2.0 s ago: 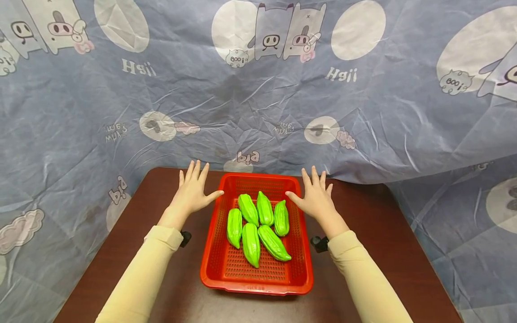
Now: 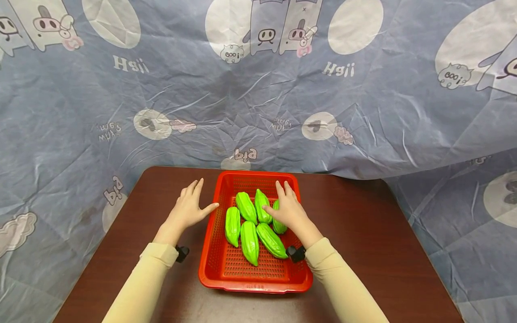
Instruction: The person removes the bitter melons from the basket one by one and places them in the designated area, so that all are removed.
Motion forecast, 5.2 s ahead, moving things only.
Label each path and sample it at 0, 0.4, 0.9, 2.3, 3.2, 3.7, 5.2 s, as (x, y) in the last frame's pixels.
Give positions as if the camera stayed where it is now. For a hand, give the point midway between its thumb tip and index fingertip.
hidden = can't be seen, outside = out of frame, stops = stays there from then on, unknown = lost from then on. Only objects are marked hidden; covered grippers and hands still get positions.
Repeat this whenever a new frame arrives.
green bitter melon: (279, 219) (279, 219) (279, 219) (279, 211) (276, 211) (275, 210) (299, 186)
left hand: (215, 192) (215, 197) (217, 204) (220, 212) stops
right hand: (276, 194) (276, 198) (277, 203) (280, 216) (282, 213) (281, 214) (308, 185)

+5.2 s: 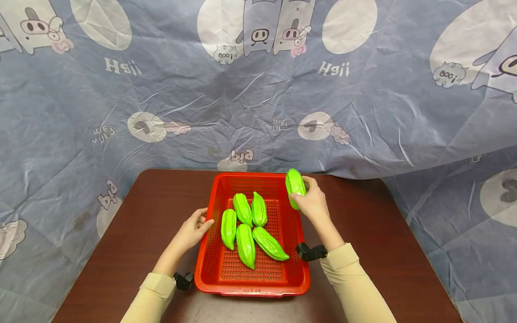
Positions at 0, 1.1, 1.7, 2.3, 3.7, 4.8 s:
green bitter melon: (295, 188) (315, 206) (313, 215) (310, 218) (315, 219) (315, 219)
right hand: (304, 186) (324, 205) (322, 214) (320, 217) (325, 209) (284, 200)

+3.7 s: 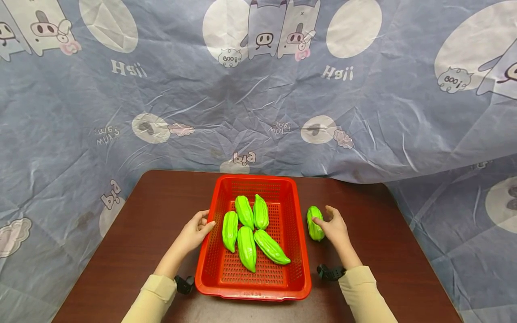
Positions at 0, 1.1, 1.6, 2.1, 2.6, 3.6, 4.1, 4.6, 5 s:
green bitter melon: (271, 247) (271, 247) (271, 247) (271, 247) (271, 248) (271, 248) (269, 237) (271, 223) (284, 216)
right hand: (327, 213) (286, 203) (272, 221) (269, 229) (272, 236) (271, 249) (270, 235) (272, 219) (288, 211)

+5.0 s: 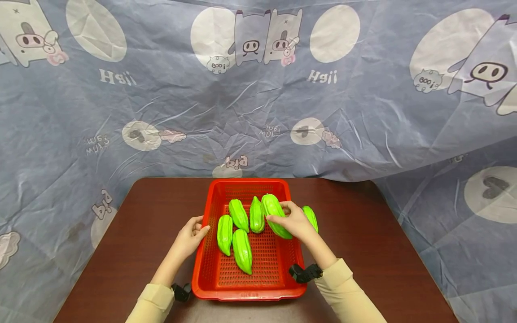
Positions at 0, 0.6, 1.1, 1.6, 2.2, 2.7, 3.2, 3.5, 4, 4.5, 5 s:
green bitter melon: (276, 216) (306, 206) (322, 208) (327, 216) (325, 220) (322, 222) stops
right hand: (280, 211) (309, 201) (328, 202) (333, 210) (331, 215) (330, 217) (330, 219) (329, 219) (330, 218) (331, 210) (320, 196)

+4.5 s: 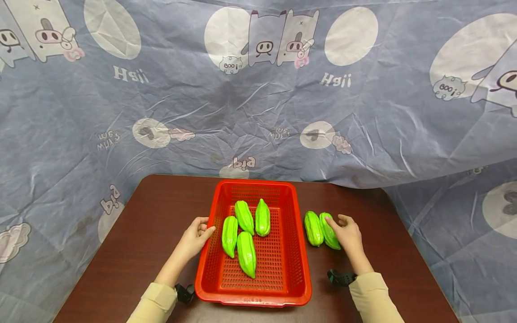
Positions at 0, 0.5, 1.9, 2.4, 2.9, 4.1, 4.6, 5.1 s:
green bitter melon: (263, 218) (263, 218) (263, 218) (263, 218) (263, 217) (265, 216) (265, 212) (263, 203)
right hand: (340, 217) (328, 202) (277, 201) (270, 205) (267, 212) (271, 219) (271, 216) (268, 208)

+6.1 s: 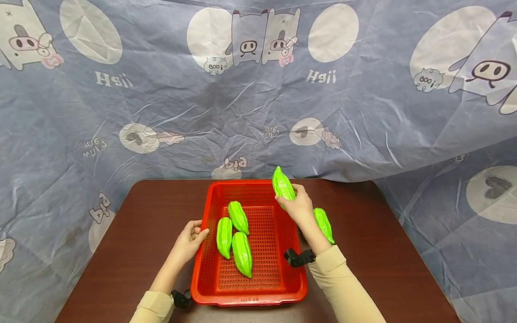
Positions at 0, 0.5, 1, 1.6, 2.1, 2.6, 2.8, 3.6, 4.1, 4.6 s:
green bitter melon: (284, 186) (304, 189) (320, 195) (334, 205) (338, 212) (339, 219) (339, 221) stops
right hand: (290, 191) (311, 193) (329, 200) (343, 210) (347, 219) (348, 224) stops

